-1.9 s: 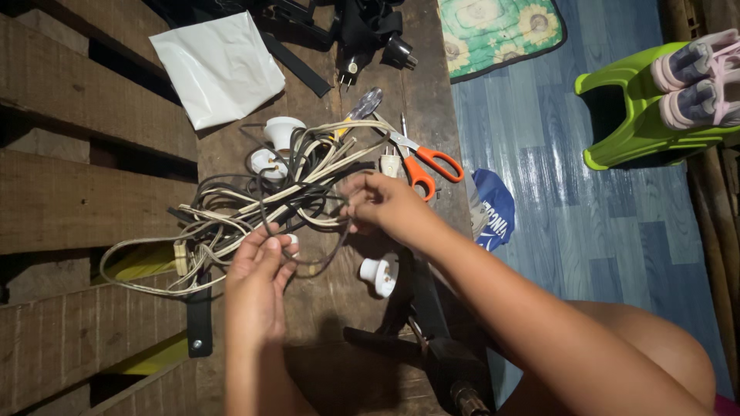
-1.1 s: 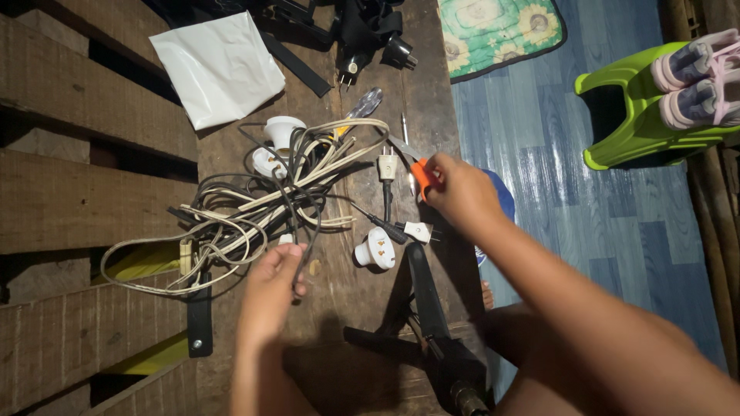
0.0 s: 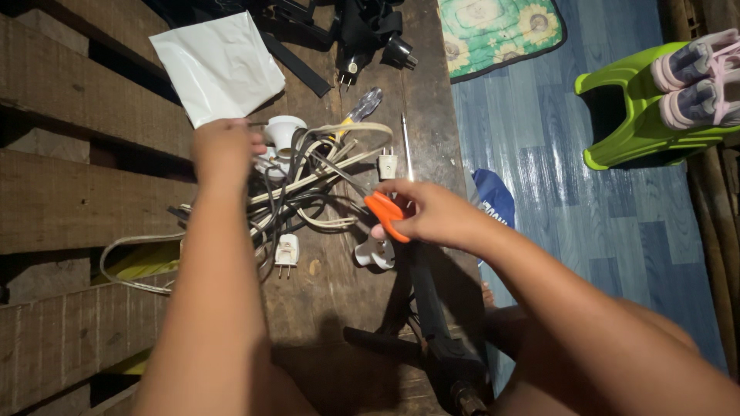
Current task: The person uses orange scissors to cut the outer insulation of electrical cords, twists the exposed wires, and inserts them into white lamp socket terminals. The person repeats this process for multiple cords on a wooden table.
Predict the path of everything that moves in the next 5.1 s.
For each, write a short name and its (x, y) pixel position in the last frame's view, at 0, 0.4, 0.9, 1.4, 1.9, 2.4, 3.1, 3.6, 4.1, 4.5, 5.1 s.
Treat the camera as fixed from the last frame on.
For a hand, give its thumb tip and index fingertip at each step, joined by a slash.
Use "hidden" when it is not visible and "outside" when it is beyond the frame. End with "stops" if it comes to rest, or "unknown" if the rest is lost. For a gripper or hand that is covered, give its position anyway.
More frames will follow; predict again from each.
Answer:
orange-handled scissors: (368, 199) (364, 207) (345, 210) (333, 201) (330, 210) (350, 205) (354, 168) (314, 109) (324, 105) (308, 121) (322, 130)
tangled bundle of black and cream cords: (268, 202) (272, 206) (270, 209) (265, 220) (267, 220) (268, 215) (271, 201) (249, 210) (248, 210) (250, 209) (255, 214)
white lamp socket with orange interior: (283, 131) (259, 160) (267, 157) (271, 154) (279, 158) (273, 158) (258, 132) (212, 87) (204, 77) (215, 73) (199, 61)
white round lamp socket: (271, 164) hidden hidden hidden hidden hidden hidden (231, 150) (218, 149) (226, 150) (251, 138)
left hand: (242, 120)/(250, 121) (222, 189)/(229, 174) (211, 163)/(228, 164) (242, 165)/(242, 151) (257, 169)/(258, 158) (218, 165)/(224, 150) (268, 156)/(254, 139) (221, 134)/(211, 101) (217, 120)/(206, 83) (228, 121)/(210, 83) (218, 103)/(198, 77)
right hand: (374, 236)/(375, 192) (379, 239)/(374, 196) (351, 250)/(349, 202) (377, 235)/(351, 181) (364, 230)/(342, 188) (363, 225)/(370, 205) (340, 198)/(349, 210) (339, 137)/(345, 101) (345, 135)/(363, 104) (328, 146)/(342, 101) (344, 152)/(354, 146)

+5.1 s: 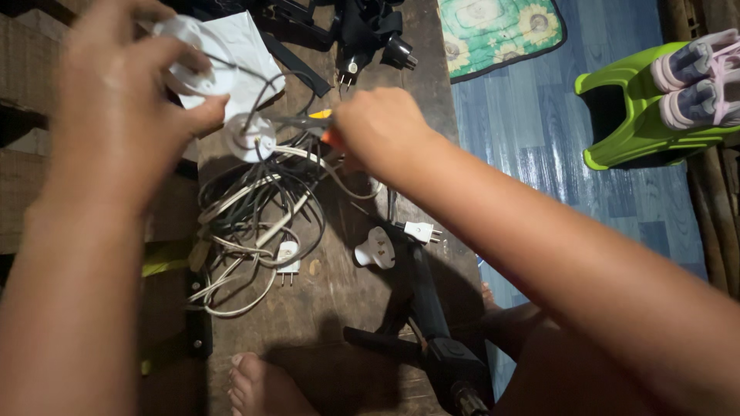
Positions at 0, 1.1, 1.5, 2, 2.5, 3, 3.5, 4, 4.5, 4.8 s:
orange-handled scissors: (321, 128) (440, 157) (349, 123) (312, 122) (329, 143) (296, 194) (304, 203) (289, 211) (432, 180) (511, 136)
tangled bundle of black and cream cords: (254, 214) (293, 201) (261, 208) (251, 209) (254, 209) (249, 205) (248, 206) (252, 200) (257, 211) (257, 211)
white lamp socket with orange interior: (197, 60) (225, 122) (233, 138) (211, 142) (205, 144) (177, 127) (176, 123) (211, 128) (282, 150) (400, 109)
white round lamp socket: (250, 138) (407, 152) stops
left hand: (216, 102)/(196, 76) (276, 80)/(253, 50) (233, 68)/(241, 71) (209, 75)/(220, 84) (196, 72)/(210, 76) (153, 38)/(172, 39) (138, 26)/(151, 24) (154, 8)/(174, 9) (210, 64)/(229, 52) (352, 74)/(358, 66)
right hand: (344, 151)/(354, 144) (419, 186)/(440, 139) (345, 174)/(365, 107) (326, 172)/(339, 117) (334, 162)/(350, 139) (324, 234)/(322, 178) (335, 254)/(338, 206) (311, 256)/(319, 198) (415, 195)/(425, 180) (482, 163)/(492, 142)

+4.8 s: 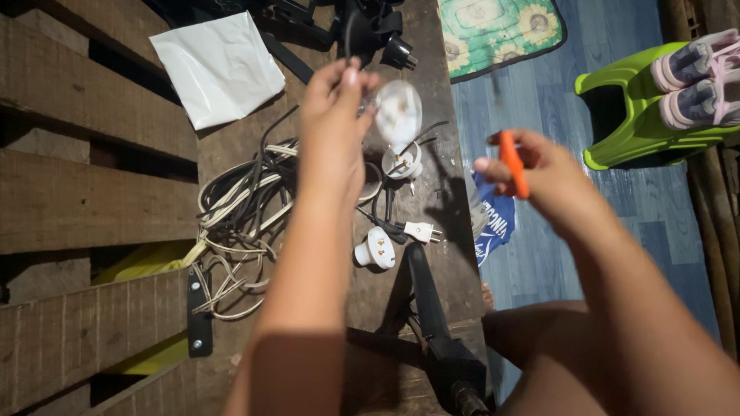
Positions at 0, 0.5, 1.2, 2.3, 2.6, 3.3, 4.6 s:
orange-handled scissors: (508, 139) (519, 137) (335, 148) (257, 139) (256, 139) (338, 144) (459, 231)
tangled bundle of black and cream cords: (245, 214) (245, 214) (246, 179) (229, 184) (229, 184) (236, 185) (236, 185)
white lamp socket with orange interior: (397, 112) (381, 123) stops
short piece of black wire: hidden hidden hidden (157, 88) (160, 90) hidden (407, 196)
left hand: (350, 77)/(356, 69) (341, 101)/(338, 80) (213, 125)/(216, 116) (166, 87)/(172, 76) (168, 87)/(174, 78) (175, 85)/(182, 84) (408, 199)/(402, 202)
right hand: (479, 165)/(489, 145) (494, 168)/(506, 146) (340, 181)/(353, 144) (281, 158)/(287, 118) (283, 161)/(288, 137) (331, 199)/(356, 149) (462, 306)/(447, 219)

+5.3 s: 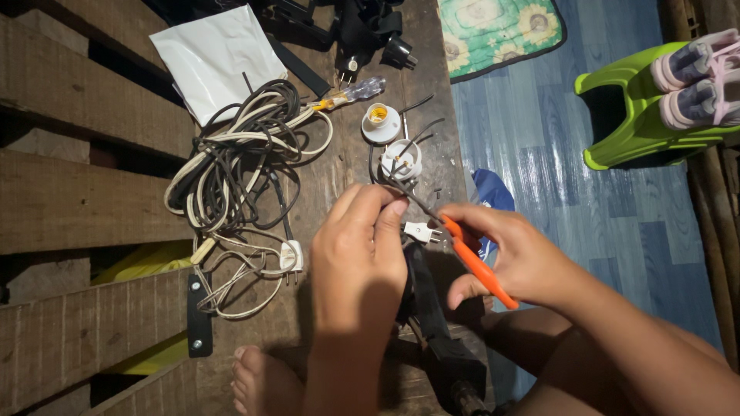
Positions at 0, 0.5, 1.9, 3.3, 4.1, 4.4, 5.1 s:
orange-handled scissors: (452, 235) (448, 237) (434, 228) (466, 214) (448, 205) stops
short piece of black wire: (404, 196) (396, 200) (373, 202) (345, 199) (384, 174) (396, 175) (417, 183)
left hand: (394, 201)/(393, 207) (387, 209)/(395, 209) (378, 206)/(379, 208) (345, 204)/(348, 207) (382, 177)/(375, 179) (391, 185)/(384, 187) (422, 190)/(413, 184)
right hand: (449, 306)/(439, 217) (449, 314)/(435, 220) (429, 296)/(420, 219) (453, 245)/(482, 208) (526, 201)/(520, 167) (516, 206)/(504, 169) (484, 200)/(477, 167)

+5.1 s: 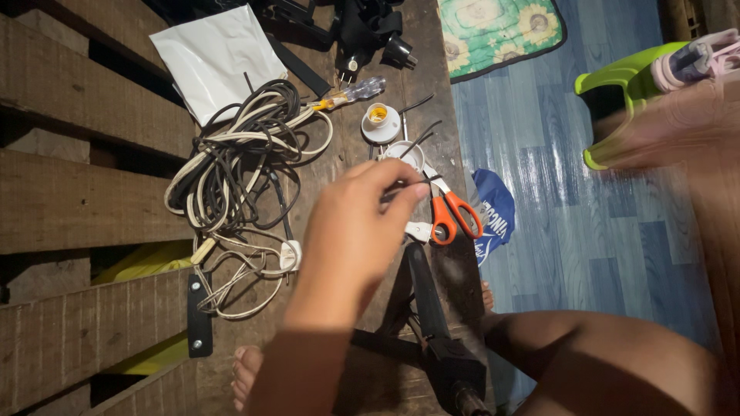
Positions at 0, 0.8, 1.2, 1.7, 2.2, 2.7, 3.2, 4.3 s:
short piece of black wire: (416, 183) (431, 177) (394, 176) (389, 164) (363, 176) (373, 188) (395, 178) hidden
left hand: (422, 190)/(412, 183) (429, 181)/(422, 178) (395, 183)/(381, 180) (382, 165)/(365, 161) (360, 177)/(356, 171) (373, 193)/(373, 184) (377, 180)/(381, 170) (348, 168)/(370, 158)
right hand: (483, 199)/(476, 167) (442, 180)/(443, 179) (404, 174)/(416, 183) (399, 145)/(404, 181) (372, 171)/(388, 176) (381, 188)/(391, 197) (405, 173)/(422, 194) (413, 168)/(400, 156)

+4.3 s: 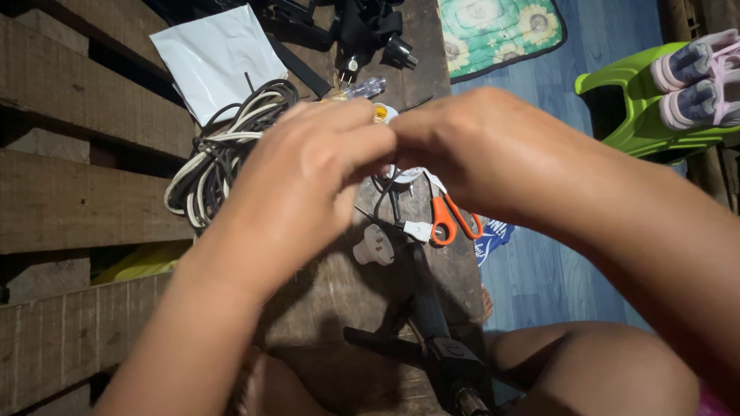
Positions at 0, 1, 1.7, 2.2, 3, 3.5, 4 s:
short piece of black wire: hidden (385, 134) (249, 217) (176, 261) (422, 182) (418, 186) (417, 188)
left hand: (350, 165)/(372, 155) (387, 151)/(382, 119) (342, 232)/(343, 215) (132, 317)/(137, 289) (426, 186)/(422, 175) (417, 191)/(413, 192) (412, 193)/(406, 193)
right hand: (415, 165)/(402, 153) (407, 137)/(407, 143) (456, 185)/(448, 179) (690, 253)/(678, 232) (438, 175)/(455, 208) (432, 174)/(441, 212) (436, 165)/(442, 211)

